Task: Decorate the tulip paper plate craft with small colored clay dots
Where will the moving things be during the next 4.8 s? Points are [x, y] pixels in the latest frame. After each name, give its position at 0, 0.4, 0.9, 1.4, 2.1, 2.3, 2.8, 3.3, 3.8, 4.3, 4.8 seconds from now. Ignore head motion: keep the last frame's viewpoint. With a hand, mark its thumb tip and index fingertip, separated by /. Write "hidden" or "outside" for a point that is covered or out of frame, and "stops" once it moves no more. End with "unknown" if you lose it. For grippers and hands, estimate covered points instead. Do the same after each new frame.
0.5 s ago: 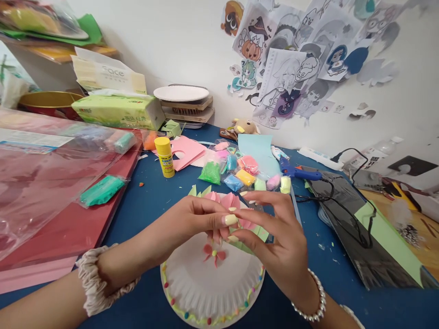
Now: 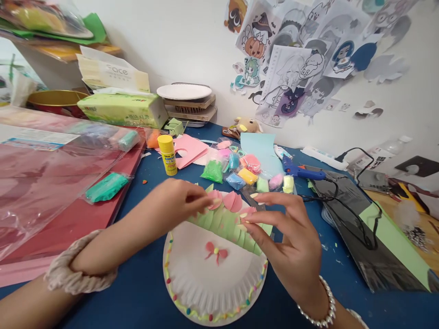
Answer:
tulip paper plate craft: [215, 255] [215, 254] [225, 261] [233, 257] [242, 213] [246, 214] stops
tiny yellow clay dot: [241, 219] [240, 223] [237, 228] [238, 219] [228, 241] [227, 241] [220, 239] stops
left hand: [218, 203]/[204, 218] [198, 195]/[178, 209] [205, 206]/[185, 213] [219, 226]/[210, 217] [228, 209]/[231, 196] [234, 209]/[235, 196] [235, 210]/[237, 198] [237, 211]/[238, 199] [234, 211]/[236, 200] stops
right hand: [248, 220]/[246, 221] [247, 224]/[240, 222] [242, 225]/[241, 229] [249, 222]/[240, 223] [238, 240]/[232, 247] [233, 238]/[230, 244] [232, 237]/[223, 239] [233, 236]/[220, 239] stops

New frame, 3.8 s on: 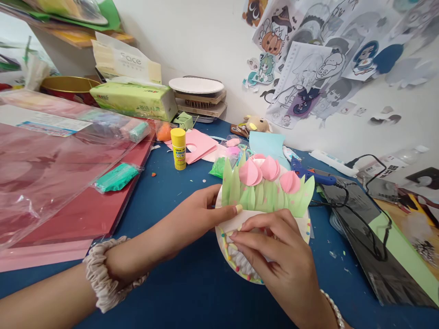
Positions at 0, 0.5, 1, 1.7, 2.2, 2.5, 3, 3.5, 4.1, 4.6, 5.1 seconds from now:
tulip paper plate craft: [264, 217] [264, 216] [264, 216] [264, 215] [262, 214] [260, 205] stops
left hand: [248, 210]/[247, 199] [249, 208]/[248, 199] [248, 208]/[249, 196] [244, 209]/[248, 194] [245, 208]/[248, 194] [240, 205]/[244, 187] [242, 202]/[244, 184] stops
right hand: [242, 237]/[232, 239] [245, 236]/[232, 238] [245, 236]/[232, 238] [244, 234]/[237, 241] [244, 234]/[238, 237] [262, 237]/[250, 230] [246, 247]/[236, 235] [254, 247]/[239, 235] [253, 247]/[238, 236] [260, 251]/[245, 239] [258, 254]/[242, 241]

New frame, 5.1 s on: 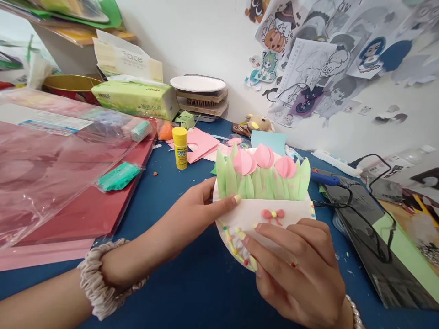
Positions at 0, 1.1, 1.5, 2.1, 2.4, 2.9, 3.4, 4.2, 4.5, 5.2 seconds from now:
tulip paper plate craft: [264, 207] [264, 206] [264, 206] [248, 182] [237, 232] [225, 252] [238, 256] stops
left hand: [244, 203]/[245, 182] [243, 201]/[246, 181] [245, 199]/[246, 180] [230, 173]/[230, 171] [227, 214]/[224, 198] [214, 234]/[214, 209] [216, 218]/[205, 218] [213, 202]/[202, 214] [202, 193]/[196, 201] [237, 169]/[229, 179]

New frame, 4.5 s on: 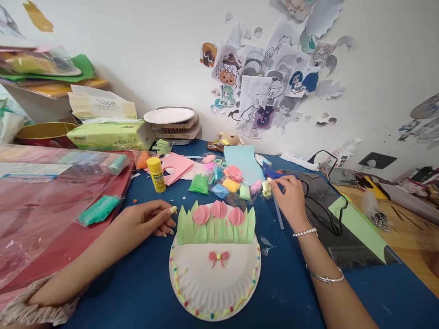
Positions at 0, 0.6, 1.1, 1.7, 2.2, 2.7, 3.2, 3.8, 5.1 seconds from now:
bag of blue clay: [220, 191] [220, 191] [220, 191] [220, 191] [220, 191] [220, 191] [220, 191] [220, 191] [219, 180]
left hand: [178, 211]/[176, 219] [206, 185]/[201, 195] [204, 176]/[202, 186] unknown
right hand: [271, 181]/[270, 185] [284, 177]/[277, 177] [280, 178]/[273, 177] [275, 181]/[268, 179] [274, 181]/[268, 181] [273, 181]/[267, 181] [274, 182]/[267, 182] [272, 183]/[265, 183] [265, 186]/[259, 186]

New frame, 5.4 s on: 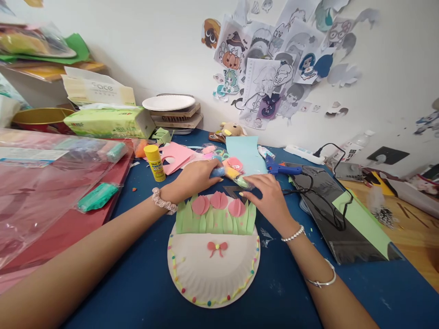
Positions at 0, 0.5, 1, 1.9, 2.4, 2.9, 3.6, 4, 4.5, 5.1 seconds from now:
bag of blue clay: [218, 172] [218, 172] [203, 153] [209, 199] [210, 199] [211, 199] [212, 202] [208, 197] [187, 178] [178, 180]
left hand: [221, 178]/[220, 169] [222, 178]/[219, 173] [211, 159]/[206, 161] [217, 207]/[214, 203] [220, 208]/[216, 202] [219, 209]/[219, 204] [220, 209]/[221, 205] [217, 200]/[217, 201] [194, 174]/[189, 171] [183, 178]/[181, 176]
right hand: [245, 190]/[243, 180] [250, 184]/[246, 188] [249, 185]/[251, 186] [235, 205]/[221, 198] [229, 209]/[219, 201] [223, 211]/[222, 205] [223, 214]/[223, 214] [247, 194]/[249, 195] [251, 187]/[246, 184] [243, 194]/[242, 190]

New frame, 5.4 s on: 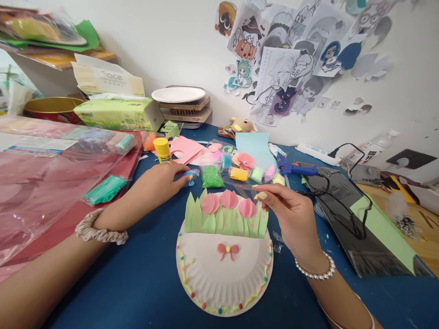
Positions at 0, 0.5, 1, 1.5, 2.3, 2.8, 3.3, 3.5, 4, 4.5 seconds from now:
tiny blue clay piece: hidden hidden hidden hidden [251, 202] [246, 206] [238, 215] stops
left hand: [192, 175]/[191, 173] [212, 183]/[213, 182] [238, 213]/[237, 217] [236, 211]/[234, 220] [230, 198]/[232, 213] [233, 210]/[232, 212] [236, 213]/[240, 219] [236, 219]/[237, 223] [236, 219]/[235, 229] [235, 216]/[236, 226]
right hand: [260, 194]/[256, 191] [249, 206]/[247, 178] [235, 216]/[233, 200] [236, 214]/[237, 216] [254, 207]/[248, 202] [252, 210]/[245, 205] [239, 217]/[237, 216] [236, 218]/[235, 220] [238, 218]/[239, 222] [240, 218]/[241, 222]

